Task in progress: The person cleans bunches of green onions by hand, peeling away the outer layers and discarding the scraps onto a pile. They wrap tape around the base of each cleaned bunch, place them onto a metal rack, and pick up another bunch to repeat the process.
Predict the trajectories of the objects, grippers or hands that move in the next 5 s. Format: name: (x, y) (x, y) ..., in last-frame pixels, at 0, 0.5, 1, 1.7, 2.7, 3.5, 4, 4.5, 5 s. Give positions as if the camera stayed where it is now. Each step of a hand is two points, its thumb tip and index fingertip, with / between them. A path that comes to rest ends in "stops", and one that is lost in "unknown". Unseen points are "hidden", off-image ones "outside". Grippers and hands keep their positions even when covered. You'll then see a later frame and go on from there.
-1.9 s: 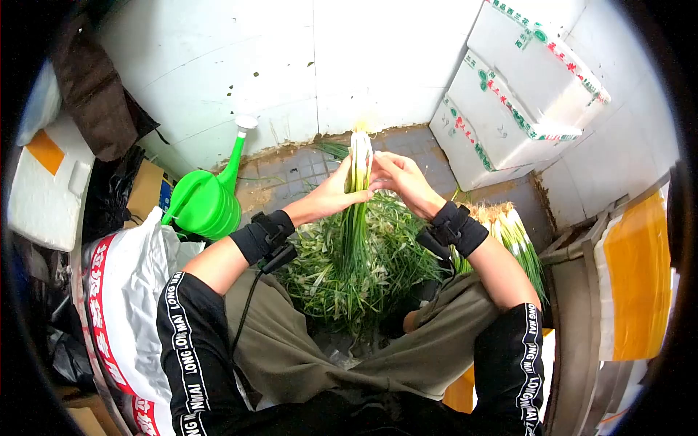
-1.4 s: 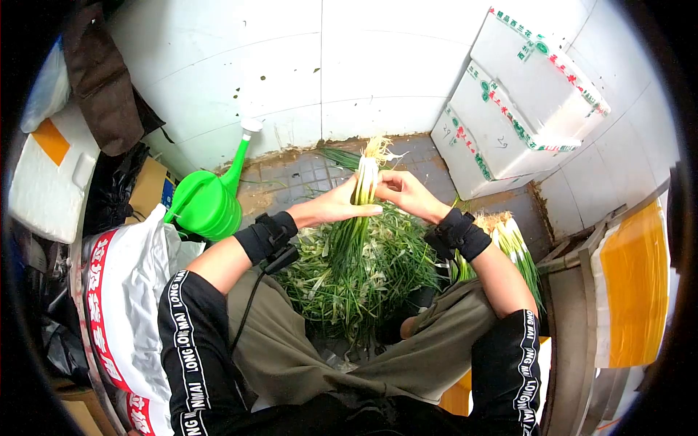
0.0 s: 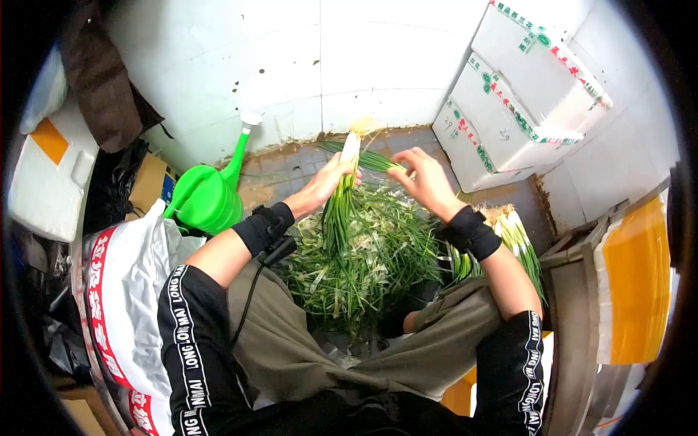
bunch of green onions: (342, 183) (353, 190) (343, 185) (349, 183) (346, 191) (347, 188) (346, 191) (353, 194) (347, 196)
left hand: (348, 165)/(356, 155) (360, 184)/(370, 160) (347, 166)/(355, 150) (343, 155)/(350, 138) (344, 159)/(350, 138) (345, 163)/(350, 150) (344, 164)/(350, 153) (351, 168)/(361, 153) (346, 166)/(357, 158)
right hand: (392, 169)/(398, 160) (366, 164)/(371, 163) (360, 203)/(364, 194) (357, 174)/(364, 161) (363, 173)/(367, 167) (369, 171)/(376, 171) (368, 176)/(370, 170) (376, 161)/(377, 149) (400, 162)/(403, 156)

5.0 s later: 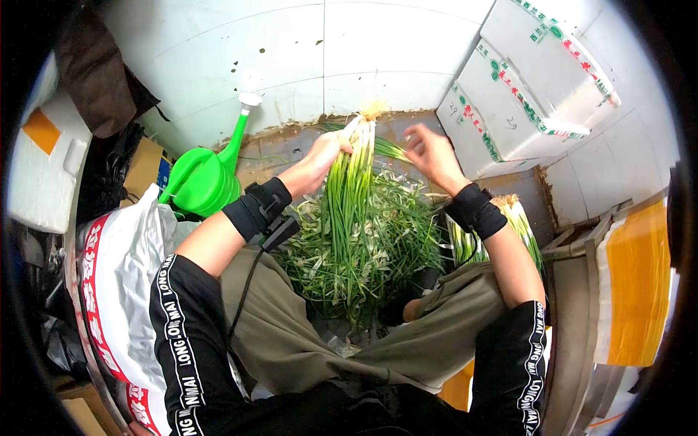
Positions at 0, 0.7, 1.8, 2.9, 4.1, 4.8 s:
left hand: (350, 148)/(361, 140) (353, 148)/(365, 134) (376, 174)/(374, 137) (369, 188)/(376, 175) (366, 145)/(365, 140) (367, 149)/(370, 147)
right hand: (407, 146)/(410, 140) (375, 161)/(368, 158) (379, 164)/(380, 159) (441, 100)/(440, 92) (378, 162)/(380, 154) (376, 156)/(376, 156)

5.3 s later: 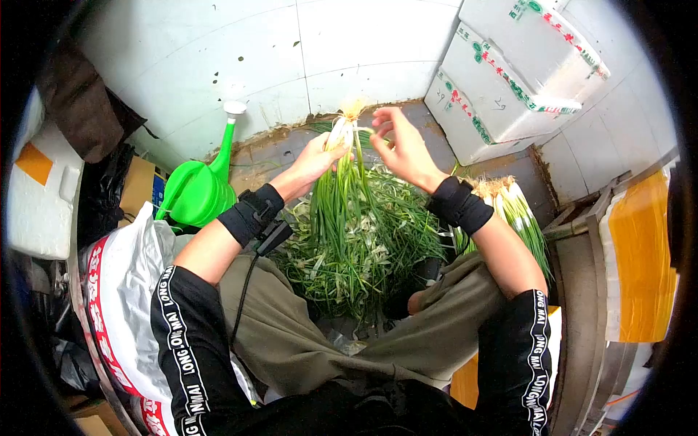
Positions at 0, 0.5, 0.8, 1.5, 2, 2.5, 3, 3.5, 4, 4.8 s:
bunch of green onions: (338, 172) (341, 181) (335, 179) (338, 175) (338, 180) (341, 177) (343, 180) stops
left hand: (350, 141)/(351, 138) (359, 149)/(358, 151) (345, 149)/(349, 150) (348, 141)/(352, 139) (348, 144)/(345, 138) (346, 154)/(344, 132) (352, 165)/(347, 136) (363, 173)/(357, 144) (349, 166)/(354, 150) (353, 166)/(360, 149)
right hand: (372, 134)/(377, 115) (379, 139)/(375, 130) (403, 134)/(406, 119) (355, 172)/(362, 167) (360, 170)/(364, 166) (354, 168)/(363, 161) (358, 167)/(362, 163) (403, 90)/(408, 89) (392, 153)/(398, 143) (358, 153)/(366, 144)

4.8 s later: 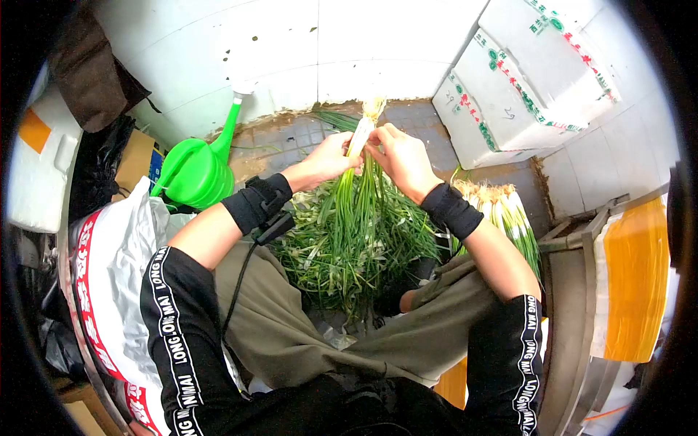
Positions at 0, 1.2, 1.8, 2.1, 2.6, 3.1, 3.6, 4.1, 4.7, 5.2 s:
bunch of green onions: (354, 174) (351, 177) (357, 168) (374, 169) (377, 165) (378, 167) (376, 159) (373, 162) (365, 173) (366, 169)
left hand: (363, 159)/(371, 142) (361, 153)/(358, 151) (362, 155)/(368, 131) (367, 155)/(372, 134) (380, 146)/(383, 134) (397, 153)/(392, 129) (380, 145)/(389, 131) (396, 150)/(391, 116) (379, 154)/(385, 123) (379, 147)/(391, 128)
right hand: (370, 146)/(379, 138) (448, 94)/(449, 91) (368, 148)/(380, 141) (378, 143)/(386, 135) (392, 139)/(389, 130) (393, 130)/(379, 122) (396, 121)/(376, 114) (389, 124)/(372, 115) (387, 139)/(387, 136) (396, 134)/(403, 126)

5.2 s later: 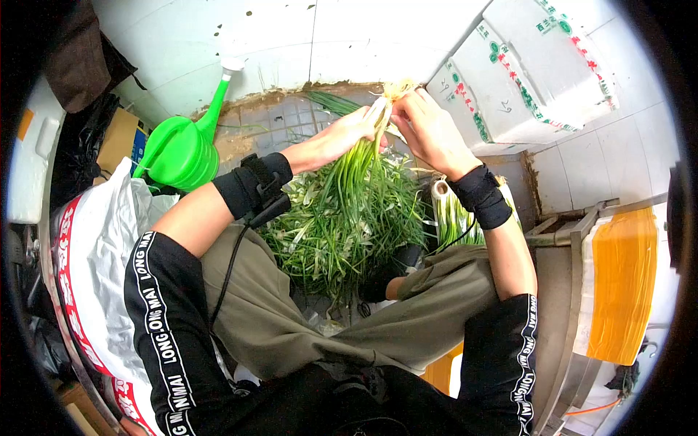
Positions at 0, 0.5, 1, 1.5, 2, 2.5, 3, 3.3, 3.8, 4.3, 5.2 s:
bunch of green onions: (361, 153) (357, 148) (356, 153) (342, 151) (353, 151) (350, 151) (356, 148) (348, 145) (351, 149) (349, 149) (351, 160)
left hand: (376, 130)/(390, 111) (378, 123)/(384, 106) (378, 129)/(385, 103) (359, 126)/(368, 110) (369, 135)/(382, 114) (362, 118)/(377, 111) (364, 114)/(372, 105) (360, 111)/(368, 107) (365, 119)/(377, 120) (366, 117)/(379, 119) (380, 138)/(386, 118)
right hand: (395, 117)/(403, 110) (386, 106)/(394, 96) (388, 110)/(396, 105) (411, 128)/(412, 116) (374, 114)/(378, 119) (362, 131)/(371, 126) (367, 125)/(375, 123) (375, 120)/(372, 115) (377, 122)/(376, 128) (394, 104)/(397, 98) (396, 113)/(400, 107)

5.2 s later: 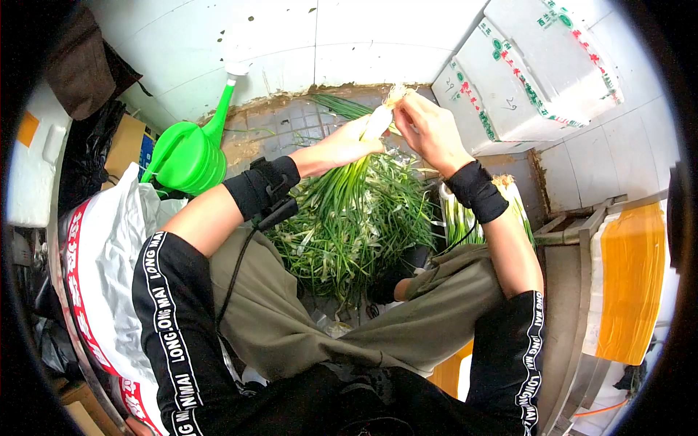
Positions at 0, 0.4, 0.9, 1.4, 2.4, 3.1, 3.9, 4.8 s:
bunch of green onions: (356, 161) (356, 152) (359, 146) (346, 150) (347, 148) (350, 154) (351, 153) (348, 147)
left hand: (384, 139)/(390, 118) (387, 126)/(391, 124) (392, 112)/(395, 115) (372, 119)/(385, 116) (359, 118)/(361, 100) (369, 130)/(371, 112) (364, 122)/(373, 107) (365, 115)/(360, 98)
right hand: (399, 114)/(403, 107) (405, 93)/(409, 90) (407, 84)/(410, 83) (406, 119)/(424, 114) (371, 150)/(382, 143) (383, 122)/(385, 112) (405, 144)/(409, 134) (361, 151)/(374, 147)

